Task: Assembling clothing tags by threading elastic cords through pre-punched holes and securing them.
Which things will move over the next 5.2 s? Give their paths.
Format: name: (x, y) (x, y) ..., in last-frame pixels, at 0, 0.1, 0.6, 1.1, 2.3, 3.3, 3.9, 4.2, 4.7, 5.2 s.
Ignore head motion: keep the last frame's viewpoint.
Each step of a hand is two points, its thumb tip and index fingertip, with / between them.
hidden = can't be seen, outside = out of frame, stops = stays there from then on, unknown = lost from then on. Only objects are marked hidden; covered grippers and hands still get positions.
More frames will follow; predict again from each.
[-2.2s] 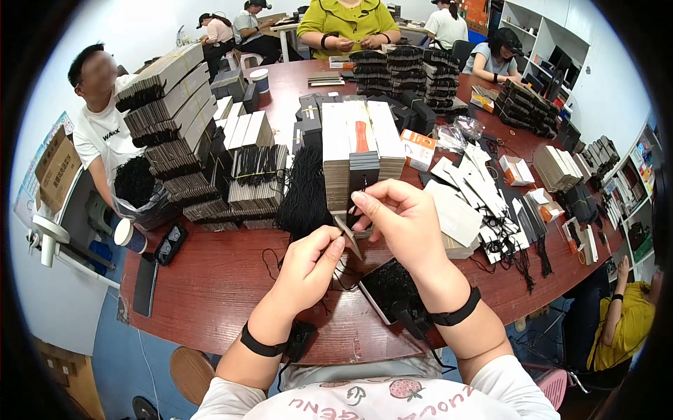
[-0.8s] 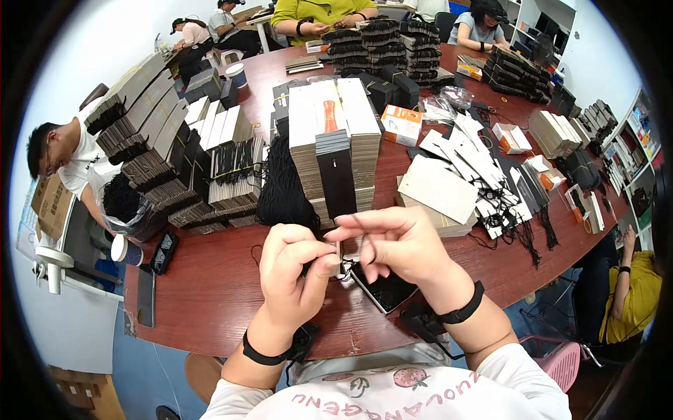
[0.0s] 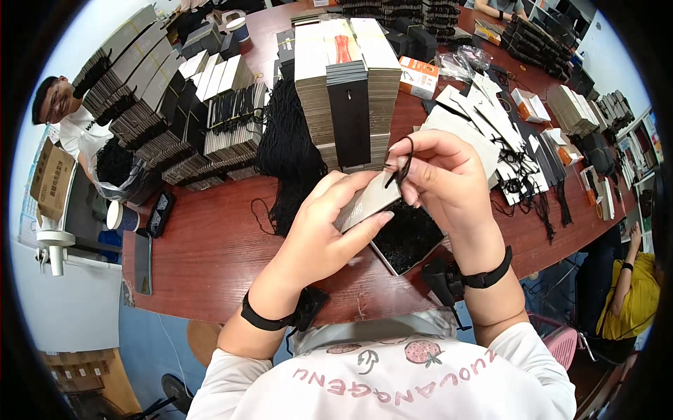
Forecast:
beige paper hang tag: (368, 202) (368, 195) (371, 196) (366, 199) (372, 215) (362, 205) (365, 205) (370, 204) (479, 113) (473, 107)
black elastic cord: (402, 163) (407, 153) (388, 173) (397, 173) (388, 207) (374, 205) (379, 206) (390, 188) (517, 144) hidden
left hand: (388, 223)/(377, 182) (387, 221)/(376, 177) (372, 205)/(365, 188) (371, 204)/(373, 184) (362, 218)/(367, 216) (361, 205)/(360, 205) (364, 208)/(360, 213) (364, 205)/(359, 194) (311, 167)/(294, 162) (300, 165)/(295, 168)
right hand: (410, 164)/(396, 149) (419, 157)/(406, 142) (400, 170)/(391, 156) (426, 145)/(416, 130) (401, 208)/(435, 209) (393, 230)/(435, 230) (388, 224)/(424, 224) (391, 199)/(399, 183) (518, 117)/(518, 117) (501, 119)/(509, 119)

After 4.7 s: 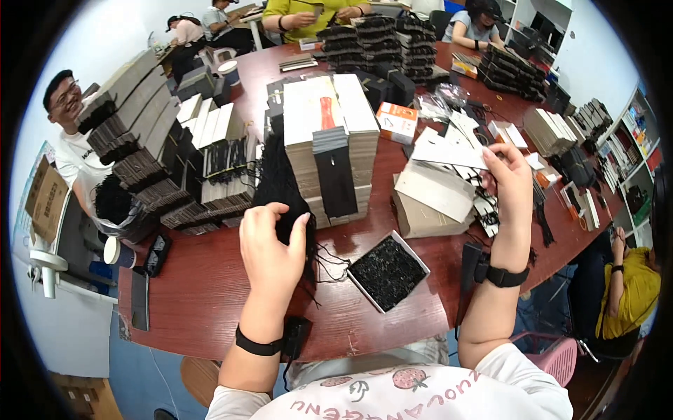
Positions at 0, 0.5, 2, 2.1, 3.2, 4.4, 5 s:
black elastic cord: hidden (279, 220) (340, 195) (342, 198) (352, 232) (359, 237) (351, 237)
left hand: (297, 216)/(282, 212) (287, 215)/(283, 218) (219, 207)/(235, 203) (220, 210)/(236, 211) (345, 253)/(346, 243) (354, 257)/(352, 226) (348, 245)/(348, 242)
right hand: (486, 151)/(487, 151) (469, 156)/(477, 155) (461, 170)/(436, 161) (456, 173)/(431, 162) (354, 231)/(345, 234) (359, 233)/(351, 234) (366, 239)/(363, 240)

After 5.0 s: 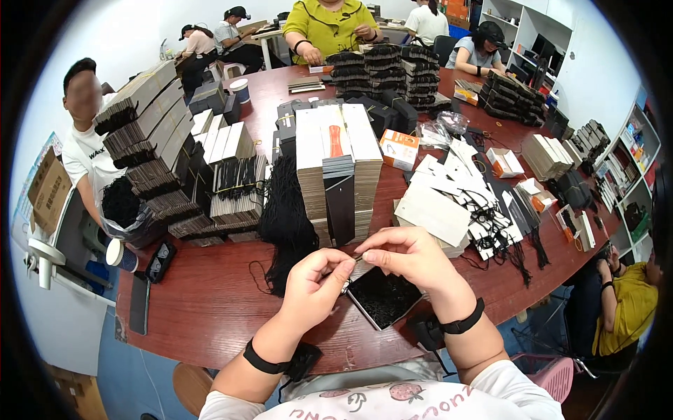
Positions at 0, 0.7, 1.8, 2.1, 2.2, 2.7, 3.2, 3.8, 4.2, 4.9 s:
left hand: (352, 266)/(352, 263) (350, 264)/(352, 262) (342, 258)/(346, 254) (343, 259)/(345, 254) (345, 259)/(348, 254) (347, 262)/(351, 257) (342, 258)/(344, 254) (343, 255)/(350, 255) (349, 262)/(355, 255) (338, 257)/(342, 253)
right hand: (369, 261)/(366, 262) (383, 293)/(382, 288) (376, 243)/(386, 244) (370, 247)/(379, 244) (371, 249)/(377, 242) (371, 247)/(385, 237) (367, 251)/(384, 243) (361, 257)/(378, 248) (358, 261)/(374, 252) (356, 261)/(355, 253)

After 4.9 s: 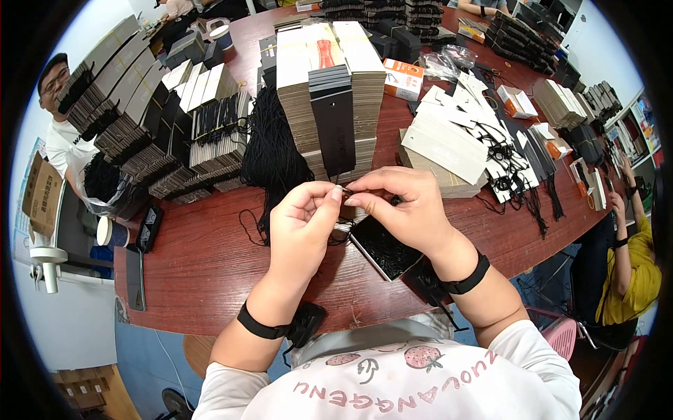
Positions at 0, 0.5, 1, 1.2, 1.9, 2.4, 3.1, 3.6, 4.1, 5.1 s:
black elastic cord: (346, 192) (359, 185) (352, 188) (362, 195) (365, 219) (363, 193) (362, 190) (366, 184) (374, 186) (357, 195)
left hand: (337, 195)/(342, 190) (349, 198)/(353, 186) (343, 196)/(348, 185) (348, 201)/(354, 192) (359, 218)/(359, 210) (357, 209)/(353, 199) (351, 203)/(347, 195) (350, 203)/(350, 196) (353, 201)/(355, 202) (342, 195)/(349, 192)
right hand: (359, 199)/(358, 190) (371, 192)/(373, 189) (359, 194)/(347, 178) (373, 190)/(362, 180) (362, 228)/(361, 221) (369, 203)/(369, 194) (366, 192)/(369, 190) (371, 196)/(379, 192) (367, 201)/(380, 200) (379, 181)/(382, 163)

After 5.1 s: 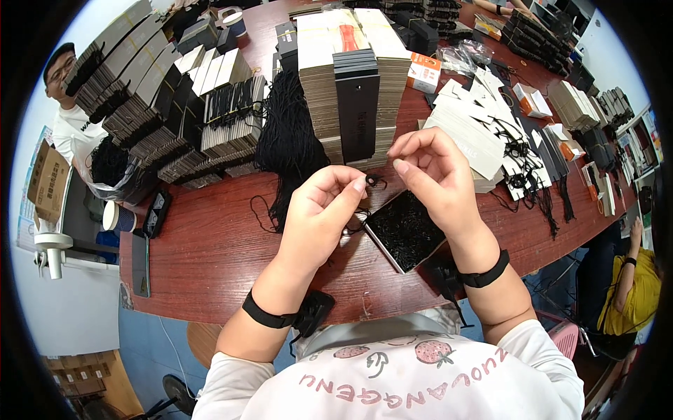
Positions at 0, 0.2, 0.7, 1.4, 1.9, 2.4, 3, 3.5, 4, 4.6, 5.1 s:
black elastic cord: (374, 184) (375, 186) (381, 186) (377, 185) (377, 191) (380, 189) (386, 202) (384, 198) (378, 210) (365, 197) (342, 196)
beige paper hang tag: hidden hidden hidden hidden hidden hidden hidden (458, 132) (458, 132) (457, 133) (369, 118)
left hand: (359, 183)/(366, 181) (362, 185)/(369, 182) (364, 189)/(367, 185) (362, 188)/(365, 184) (367, 195)/(369, 189) (365, 192)/(368, 190) (380, 206)/(378, 213) (359, 215)/(344, 229) (377, 192)/(383, 205) (363, 190)/(373, 180) (362, 188)/(370, 175)
right hand: (398, 170)/(401, 151) (392, 189)/(383, 160) (392, 186)/(388, 184) (395, 178)/(391, 178) (392, 188)/(390, 189) (393, 189)/(389, 187) (394, 195)/(391, 196) (416, 175)/(418, 171) (445, 152)/(453, 147) (467, 137)/(473, 132) (378, 128)/(393, 117)

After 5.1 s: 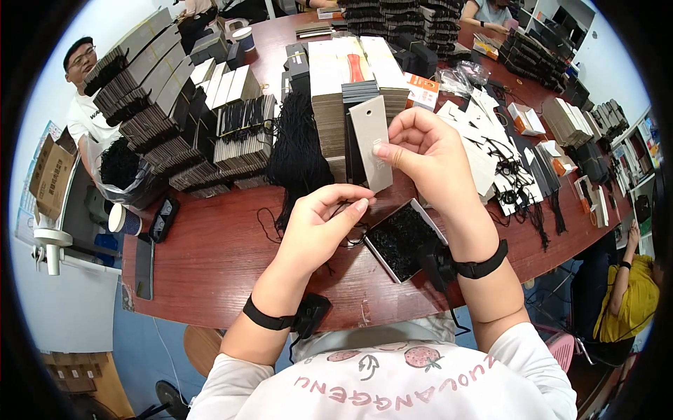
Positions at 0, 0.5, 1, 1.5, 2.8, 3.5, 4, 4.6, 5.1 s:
black elastic cord: (345, 210) (328, 207) (346, 141) (340, 159) (332, 159) (340, 159) (340, 158) (330, 166) (345, 157)
beige paper hang tag: (371, 143) (365, 141) (363, 137) (357, 141) (359, 147) (363, 148) (370, 151) (364, 162) (336, 185)
black paper hang tag: (353, 147) (353, 147) (353, 147) (343, 143) (342, 153) (346, 155) (357, 165) (368, 159) (339, 182)
left hand: (363, 204)/(370, 192) (340, 193)/(344, 175) (358, 176)/(358, 147) (349, 194)/(336, 172) (339, 185)/(329, 182) (353, 194)/(347, 184) (349, 192)/(344, 181) (324, 184)/(328, 189) (333, 189)/(332, 188)
right hand: (379, 150)/(392, 140) (367, 149)/(383, 147) (368, 152)/(381, 155) (350, 164)/(378, 147) (359, 175)/(377, 166) (367, 166)/(379, 162) (375, 164)/(379, 163) (376, 174)/(378, 158) (356, 132)/(351, 137)

